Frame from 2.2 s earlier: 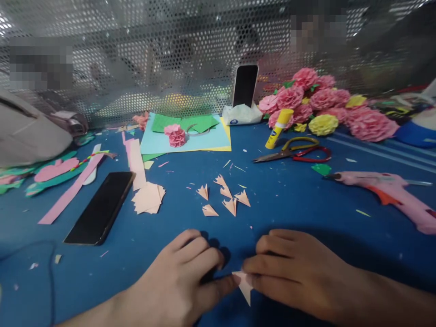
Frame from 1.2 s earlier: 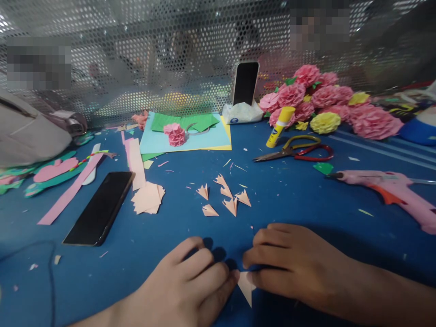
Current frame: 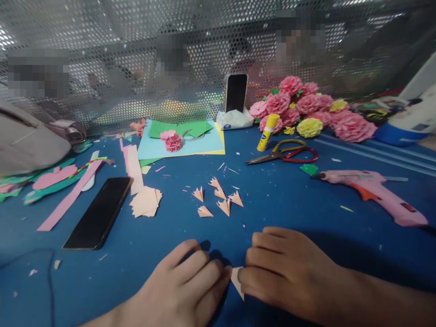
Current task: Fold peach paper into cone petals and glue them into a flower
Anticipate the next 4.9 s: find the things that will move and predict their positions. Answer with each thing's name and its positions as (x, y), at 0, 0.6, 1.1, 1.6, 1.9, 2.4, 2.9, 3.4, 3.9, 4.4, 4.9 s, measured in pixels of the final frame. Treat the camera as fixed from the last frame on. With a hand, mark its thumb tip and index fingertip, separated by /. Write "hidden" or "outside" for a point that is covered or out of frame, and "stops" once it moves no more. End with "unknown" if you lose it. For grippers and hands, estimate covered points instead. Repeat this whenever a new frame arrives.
peach paper cone petal: (238, 281) (235, 260) (234, 260) (233, 260) (233, 262) (233, 260) (232, 259) (233, 259) (235, 266) stops
left hand: (222, 280)/(231, 275) (209, 254)/(223, 256) (230, 277)/(231, 293) (230, 286)/(231, 298) (227, 289)/(229, 304) (219, 274)/(228, 285) (218, 266)/(217, 268) (205, 244)/(206, 254) (217, 274)/(236, 266) (221, 281)/(241, 269) (219, 282)/(240, 269)
right hand: (244, 281)/(246, 281) (252, 280)/(224, 277) (250, 285)/(217, 292) (252, 280)/(221, 298) (251, 289)/(224, 305) (249, 290)/(220, 303) (252, 288)/(220, 294) (247, 282)/(239, 263) (254, 262)/(245, 267) (246, 268)/(245, 270) (241, 257)/(240, 264)

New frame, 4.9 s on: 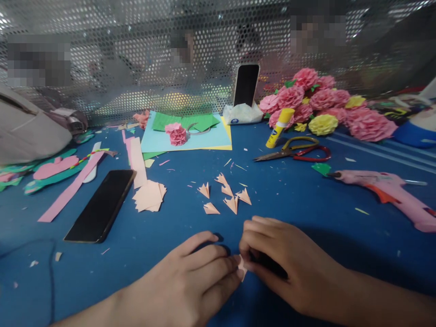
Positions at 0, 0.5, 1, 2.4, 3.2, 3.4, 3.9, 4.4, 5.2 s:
peach paper cone petal: (242, 267) (242, 267) (242, 266) (231, 227) stops
peach paper square: hidden hidden hidden hidden hidden hidden (147, 189) (249, 254) (254, 287)
peach paper cone petal: (211, 209) (211, 209) (211, 209) hidden (216, 200) stops
left hand: (230, 286)/(251, 272) (231, 291)/(248, 278) (237, 284)/(248, 280) (205, 250)/(245, 245) (194, 207)/(219, 205) (171, 184)/(171, 174) (152, 196)/(151, 193) (262, 298)/(258, 284) (242, 277)/(239, 276)
right hand: (251, 259)/(250, 266) (246, 258)/(251, 264) (249, 262)/(249, 266) (273, 257)/(267, 272) (275, 273)/(272, 283) (275, 276)/(271, 285) (273, 274)/(270, 283) (263, 250)/(259, 261) (272, 284)/(268, 284)

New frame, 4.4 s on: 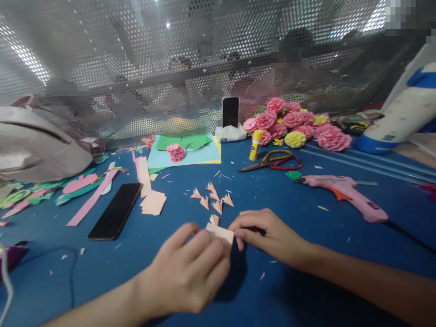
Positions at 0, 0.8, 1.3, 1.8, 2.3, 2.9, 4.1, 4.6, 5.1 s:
peach paper square: (221, 235) (225, 259) (222, 257) (222, 257) (222, 259) stops
left hand: (224, 258)/(225, 253) (215, 249)/(216, 254) (212, 254)/(218, 253) (209, 254)/(219, 255) (212, 260)/(219, 262) (212, 261)/(220, 264) (216, 270)/(219, 269) (216, 282)/(216, 271) (213, 280)/(216, 272)
right hand: (231, 232)/(232, 243) (237, 255)/(237, 259) (233, 256)/(235, 259) (236, 255)/(233, 263) (236, 258)/(230, 265) (237, 257)/(228, 266) (237, 259)/(231, 265) (221, 271)/(211, 256) (243, 265)/(236, 258)

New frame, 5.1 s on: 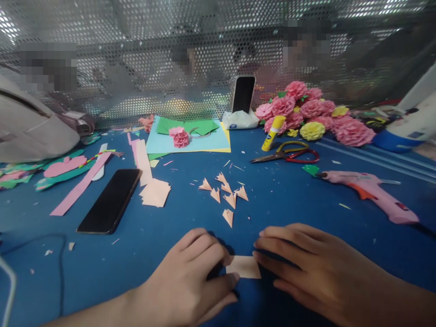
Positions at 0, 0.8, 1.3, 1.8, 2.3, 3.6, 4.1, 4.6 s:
peach paper square: (243, 267) (259, 250) (248, 247) (248, 249) (253, 250) stops
left hand: (239, 291)/(239, 279) (246, 230)/(247, 219) (244, 246)/(247, 216) (238, 239)/(244, 230) (244, 254)/(253, 252) (251, 277)/(250, 262) (250, 282)/(241, 257) (256, 271)/(242, 250)
right hand: (274, 274)/(258, 261) (257, 246)/(271, 259) (257, 238)/(269, 247) (259, 245)/(257, 242) (271, 246)/(256, 254) (265, 257)/(253, 251) (260, 262)/(242, 249) (264, 253)/(254, 243)

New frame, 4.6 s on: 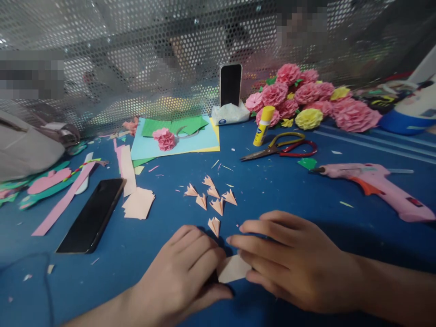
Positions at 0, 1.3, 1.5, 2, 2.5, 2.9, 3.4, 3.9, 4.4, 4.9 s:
left hand: (238, 295)/(225, 266) (222, 259)/(226, 238) (221, 260)/(232, 264) (225, 275)/(237, 271) (229, 277)/(236, 276) (227, 280)/(236, 277) (224, 280)/(240, 276) (223, 277)/(236, 272) (209, 271)/(221, 268) (202, 276)/(215, 273)
right hand: (246, 274)/(239, 258) (239, 253)/(240, 261) (243, 254)/(238, 259) (248, 261)/(234, 263) (253, 266)/(241, 268) (253, 268)/(242, 270) (254, 268)/(242, 270) (253, 264)/(252, 262) (261, 257)/(272, 264) (244, 296)/(219, 261)

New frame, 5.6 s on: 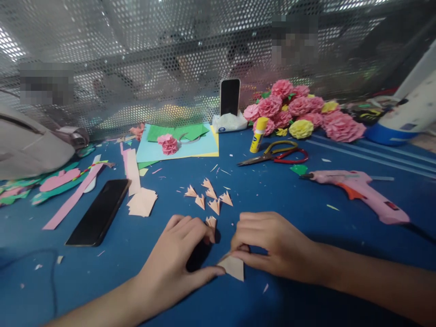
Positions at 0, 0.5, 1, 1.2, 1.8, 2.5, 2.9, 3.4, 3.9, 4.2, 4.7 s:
peach paper square: (233, 266) (228, 268) (226, 266) (224, 266) (222, 263) (222, 264) (222, 264) (220, 268) (223, 269) (225, 270) (222, 250)
left hand: (226, 270)/(214, 249) (213, 247)/(217, 255) (216, 251)/(220, 248) (212, 248)/(218, 256) (220, 262)/(216, 260) (222, 270)/(217, 267) (221, 271)/(218, 261) (208, 274)/(227, 275) (206, 273)/(225, 280) (206, 287)/(228, 289) (203, 273)/(227, 269)
right hand: (234, 253)/(240, 258) (239, 259)/(258, 274) (234, 257)/(229, 254) (240, 258)/(223, 260) (241, 266)/(229, 266) (241, 267)/(230, 267) (241, 268)/(229, 266) (219, 292)/(209, 256) (252, 285)/(240, 257) (233, 282)/(243, 256) (230, 244)/(241, 253)

